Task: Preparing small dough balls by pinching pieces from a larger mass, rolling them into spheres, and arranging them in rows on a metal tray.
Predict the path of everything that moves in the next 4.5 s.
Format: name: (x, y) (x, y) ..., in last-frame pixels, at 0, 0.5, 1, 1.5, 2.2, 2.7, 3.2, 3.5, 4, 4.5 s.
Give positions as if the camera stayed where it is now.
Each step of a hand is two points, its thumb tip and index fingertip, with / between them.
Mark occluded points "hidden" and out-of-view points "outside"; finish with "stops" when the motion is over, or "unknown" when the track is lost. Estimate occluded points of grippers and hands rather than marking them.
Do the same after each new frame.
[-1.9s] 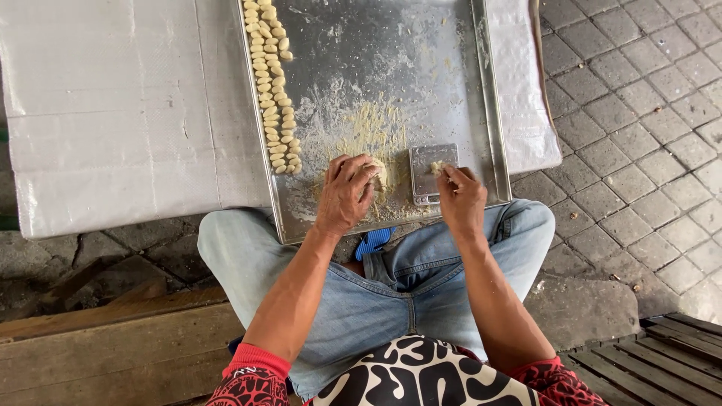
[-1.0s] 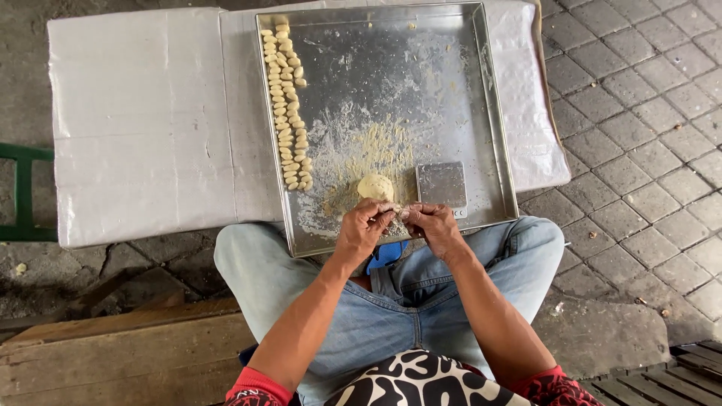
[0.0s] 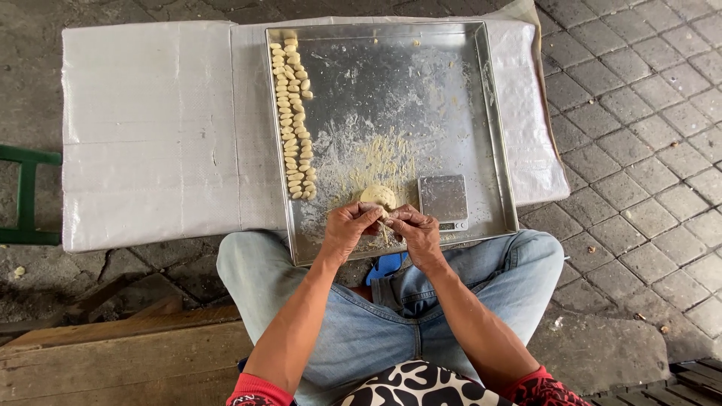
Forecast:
left hand: (380, 209)/(379, 212) (387, 216)/(384, 210) (381, 214)/(387, 221) (381, 220)/(379, 209) (388, 222)/(387, 207) (386, 220)/(385, 206) (389, 224)/(391, 211) (406, 228)/(413, 209) (349, 265)/(345, 203) (358, 234)/(362, 186)
right hand: (386, 219)/(389, 219) (397, 213)/(396, 220) (389, 214)/(390, 210) (380, 228)/(383, 209) (371, 233)/(372, 220) (372, 231)/(376, 220) (375, 230)/(380, 219) (400, 215)/(400, 185) (375, 214)/(387, 165) (371, 210)/(376, 161)

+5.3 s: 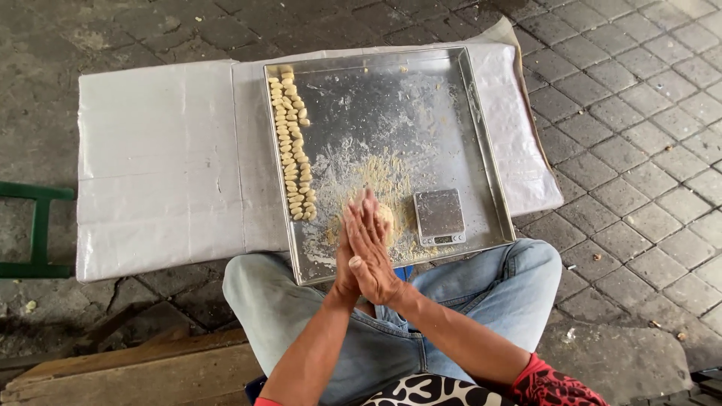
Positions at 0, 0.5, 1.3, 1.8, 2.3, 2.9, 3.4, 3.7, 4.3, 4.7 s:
small dough piece: hidden hidden hidden (377, 224) (335, 208) (322, 166) (312, 137) (307, 121) stops
left hand: (355, 237)/(347, 195) (363, 220)/(389, 214) (362, 222)/(369, 207) (375, 226)/(376, 205) (346, 210)/(341, 206) (313, 130)/(311, 131) (323, 140)/(323, 131) (376, 232)/(384, 204) (379, 224)/(385, 207) (377, 223)/(381, 203)
right hand: (363, 234)/(362, 188) (379, 214)/(384, 177) (394, 216)/(395, 197) (379, 235)/(381, 225) (400, 231)/(400, 225) (403, 237)/(406, 235) (402, 230)/(408, 218) (388, 224)/(394, 215) (387, 226)/(392, 220) (395, 230)/(396, 225)

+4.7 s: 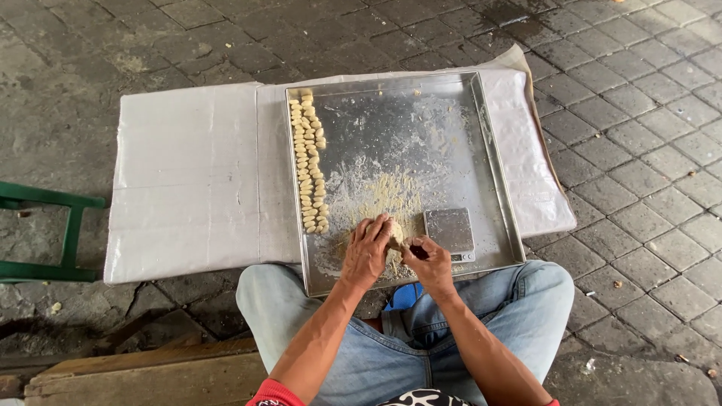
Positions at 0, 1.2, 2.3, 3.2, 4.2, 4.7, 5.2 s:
small dough piece: (410, 244) (395, 245) (393, 248) (393, 252) hidden hidden hidden
left hand: (385, 243)/(390, 224) (391, 246)/(389, 240) (393, 248)/(389, 244) (389, 244)/(385, 240) (382, 248)/(408, 238) (386, 241)/(407, 233) (375, 238)/(397, 231)
right hand: (402, 250)/(403, 246) (395, 251)/(397, 243) (390, 254)/(397, 253) (392, 250)/(394, 252) (391, 236)/(394, 210) (380, 252)/(380, 201) (362, 269)/(364, 217)

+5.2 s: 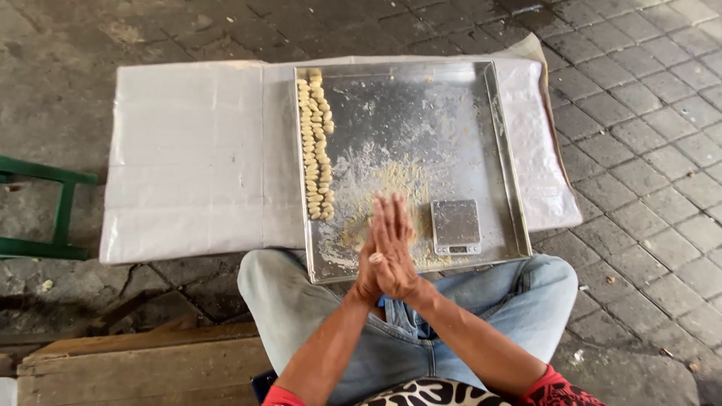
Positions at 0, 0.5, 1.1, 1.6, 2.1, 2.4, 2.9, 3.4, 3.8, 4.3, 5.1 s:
small dough piece: hidden hidden (390, 227) (334, 126) stops
small dough piece: hidden hidden hidden hidden hidden hidden hidden hidden hidden (426, 229) (457, 220)
left hand: (387, 224)/(410, 218) (383, 196)/(411, 194) (393, 228)/(405, 213) (339, 144)/(338, 130) (331, 134)/(326, 127) (338, 137)/(331, 129) (378, 227)/(396, 202) (389, 236)/(398, 208) stops
right hand: (375, 254)/(379, 201) (401, 220)/(406, 172) (451, 205)/(448, 174) (416, 234)/(422, 216) (417, 231)/(424, 214) (415, 231)/(422, 214) (397, 239)/(419, 222) (399, 238)/(411, 231) (402, 237)/(409, 231) (425, 234)/(428, 228) (466, 223)/(466, 217)

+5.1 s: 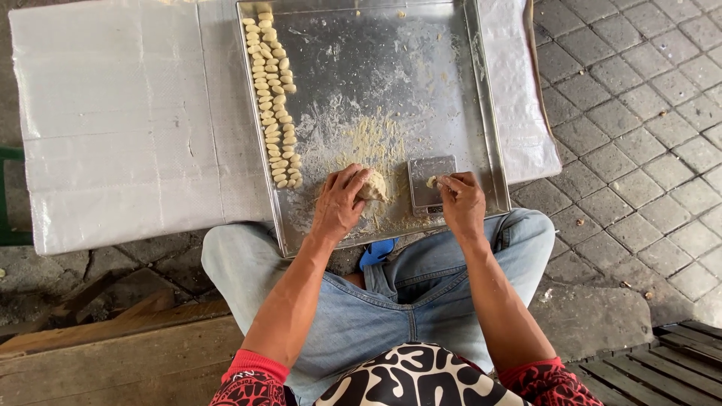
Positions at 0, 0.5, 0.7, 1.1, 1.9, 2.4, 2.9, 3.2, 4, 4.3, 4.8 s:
small dough piece: (432, 182) (434, 182) (426, 183) (382, 198) (377, 204) (390, 196) (380, 204) (386, 198) stops
left hand: (363, 203)/(369, 172) (365, 204)/(364, 165) (380, 198)/(378, 173) (377, 206)/(377, 192) (368, 199)/(371, 216) (386, 211)/(393, 194) (375, 207)/(374, 198) (384, 203)/(381, 195) (371, 194)/(372, 186) (354, 183)/(356, 178) (351, 180)/(355, 176)
right hand: (442, 185)/(442, 177) (433, 186)/(435, 180) (419, 188)/(423, 190) (387, 201)/(380, 204) (374, 208)/(372, 211) (388, 195)/(385, 200) (375, 206)/(374, 203) (385, 197)/(380, 198) (388, 196)/(390, 196) (392, 194)/(385, 187) (385, 197)/(387, 187)

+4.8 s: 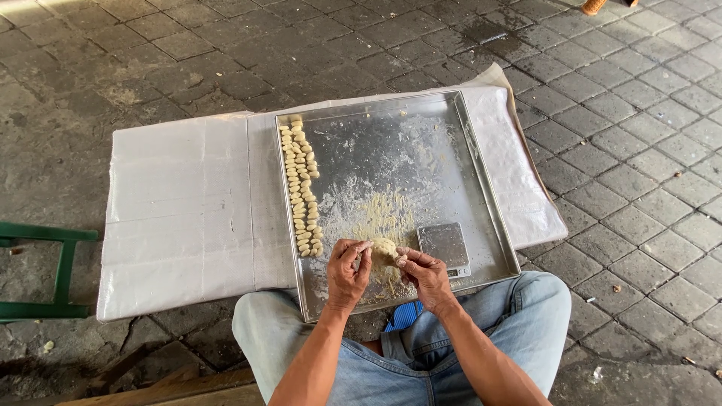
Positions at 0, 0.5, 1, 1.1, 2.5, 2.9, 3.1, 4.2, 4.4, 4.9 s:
large dough lump: (384, 251) (384, 251) (384, 251) (384, 251) (363, 251) (364, 247) (363, 239) (381, 203) (374, 218) (392, 226)
small dough piece: (400, 259) (404, 260) (394, 240) (386, 227) hidden hidden hidden hidden hidden hidden
left hand: (366, 247)/(369, 243) (364, 248)/(369, 244) (352, 244)/(355, 243) (349, 243)/(352, 241) (342, 242)/(343, 231) (346, 250)/(346, 236) (370, 262)/(349, 228) (406, 196)/(388, 204) (407, 216)/(380, 222) (425, 229)/(403, 195)
right hand: (399, 262)/(401, 253) (403, 261)/(408, 255) (395, 241)/(396, 236) (390, 233)/(392, 227) (350, 243)/(349, 233) (354, 235)/(364, 240) (361, 214)/(362, 228) (494, 214)/(516, 209) (501, 212)/(518, 206) (503, 214)/(522, 209)

